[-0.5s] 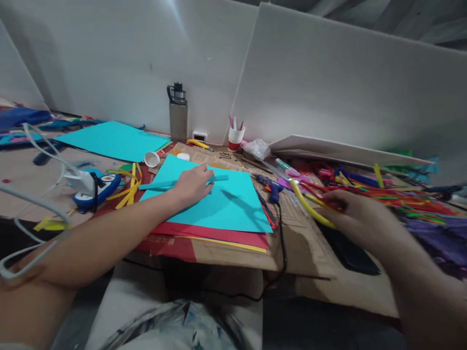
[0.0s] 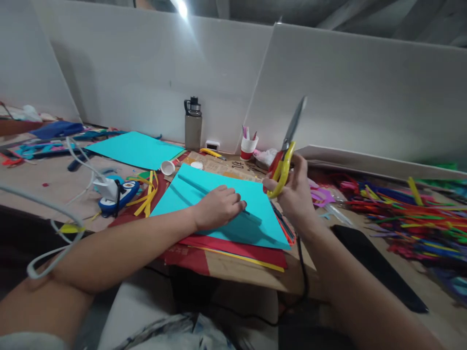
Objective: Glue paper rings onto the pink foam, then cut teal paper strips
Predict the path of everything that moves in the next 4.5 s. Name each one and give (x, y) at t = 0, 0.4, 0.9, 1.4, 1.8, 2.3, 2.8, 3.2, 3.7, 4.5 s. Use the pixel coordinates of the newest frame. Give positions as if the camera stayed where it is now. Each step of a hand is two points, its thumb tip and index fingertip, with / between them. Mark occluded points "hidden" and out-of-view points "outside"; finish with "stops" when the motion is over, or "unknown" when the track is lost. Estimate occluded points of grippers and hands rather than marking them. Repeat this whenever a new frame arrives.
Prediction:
narrow teal paper strip: (216, 197) (210, 188) (207, 178) (228, 158) (230, 176) (244, 207) (245, 206) (244, 205) (246, 210) (228, 176)
yellow and red handled scissors: (285, 154) (245, 191) (249, 205) (249, 205) (249, 205) (249, 205) (249, 205) (249, 205) (249, 205) (241, 203)
left hand: (239, 209)/(240, 206) (231, 195)/(234, 191) (231, 193)/(233, 192) (223, 162)/(219, 163) (237, 178)/(234, 185) (249, 208)/(246, 216) (250, 209)/(246, 216) (250, 205)/(249, 213) (252, 210)/(249, 216) (231, 174)/(228, 174)
right hand: (266, 181)/(282, 155) (253, 203)/(248, 189) (238, 193)/(235, 200) (247, 187)/(243, 197) (243, 188)/(237, 193) (255, 178)/(256, 188) (254, 181)/(253, 189) (256, 179)/(255, 190) (257, 180)/(257, 186) (250, 209)/(247, 196)

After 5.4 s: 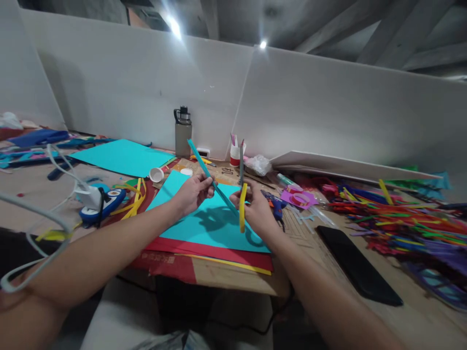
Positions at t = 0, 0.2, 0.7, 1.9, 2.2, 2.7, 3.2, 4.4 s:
yellow and red handled scissors: (242, 188) (230, 198) (223, 204) (229, 201) stops
right hand: (233, 199)/(238, 183) (226, 210)/(226, 195) (229, 215)/(221, 201) (234, 210)/(228, 200) (236, 211)/(228, 200) (237, 211)/(228, 199) (237, 212)/(228, 199) (231, 211)/(226, 200)

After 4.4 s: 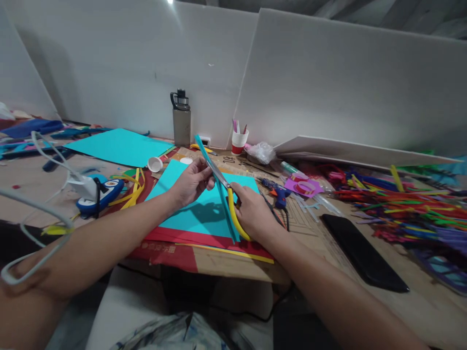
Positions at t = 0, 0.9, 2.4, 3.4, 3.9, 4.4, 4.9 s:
narrow teal paper strip: (218, 182) (219, 183) (207, 171) (209, 161) (222, 144) (206, 147) (199, 143)
yellow and red handled scissors: (229, 190) (230, 190) (240, 184) (246, 181) (239, 183) stops
left hand: (216, 167)/(210, 165) (213, 164)/(208, 165) (193, 152)/(194, 158) (215, 166)/(210, 164) (228, 182)/(226, 179) (226, 178)/(221, 179) (221, 173)/(218, 171)
right hand: (232, 200)/(227, 189) (232, 200)/(227, 194) (229, 190)/(228, 183) (230, 191)/(233, 178) (226, 196)/(231, 181) (227, 193)/(233, 178) (228, 191)/(233, 179)

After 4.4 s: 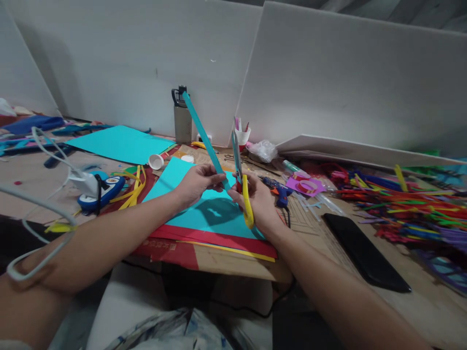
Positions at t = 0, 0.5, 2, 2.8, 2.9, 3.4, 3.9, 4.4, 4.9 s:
narrow teal paper strip: (207, 144) (201, 140) (202, 141) (194, 141) stops
left hand: (227, 176)/(222, 176) (223, 170)/(219, 168) (225, 169)/(219, 167) (213, 152)/(208, 151) (215, 154)/(209, 152) (216, 159)/(209, 154) stops
right hand: (228, 191)/(234, 175) (229, 189)/(234, 177) (233, 186)/(236, 176) (233, 192)/(237, 198) (233, 191)/(236, 198) (231, 190)/(231, 196) stops

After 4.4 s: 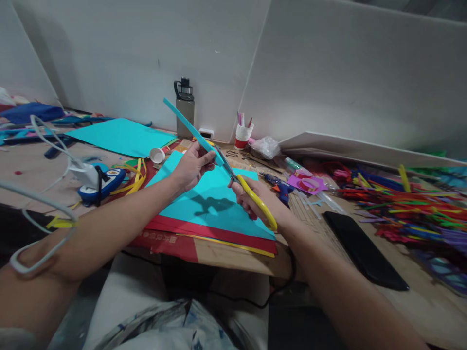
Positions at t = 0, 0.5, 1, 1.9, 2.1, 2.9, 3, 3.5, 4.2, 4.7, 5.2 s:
narrow teal paper strip: (196, 133) (196, 133) (195, 133) (196, 134) (196, 134) (199, 139) (199, 139) (199, 139) (203, 144) stops
left hand: (219, 152)/(211, 148) (220, 153)/(211, 149) (220, 153)/(211, 149) (220, 154)/(211, 150) (219, 153)/(211, 150) (214, 148)/(208, 149) (214, 148)/(208, 149) (214, 149)/(208, 150) (211, 143)/(206, 148) stops
right hand: (231, 185)/(230, 189) (232, 186)/(232, 191) (231, 185)/(234, 192) (232, 187)/(237, 195) (231, 188)/(238, 196) (231, 189)/(237, 197) (231, 189)/(237, 198) (229, 188)/(236, 199) stops

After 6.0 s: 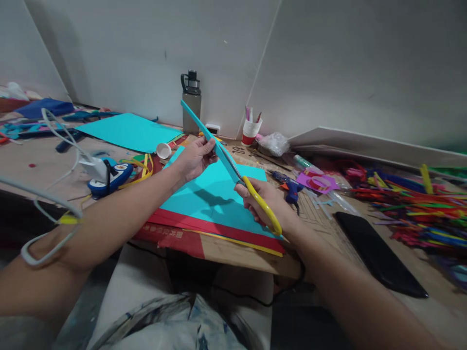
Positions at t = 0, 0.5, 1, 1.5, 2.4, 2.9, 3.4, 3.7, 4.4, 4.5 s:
narrow teal paper strip: (215, 142) (214, 145) (213, 145) (215, 144) (219, 148) (219, 149) stops

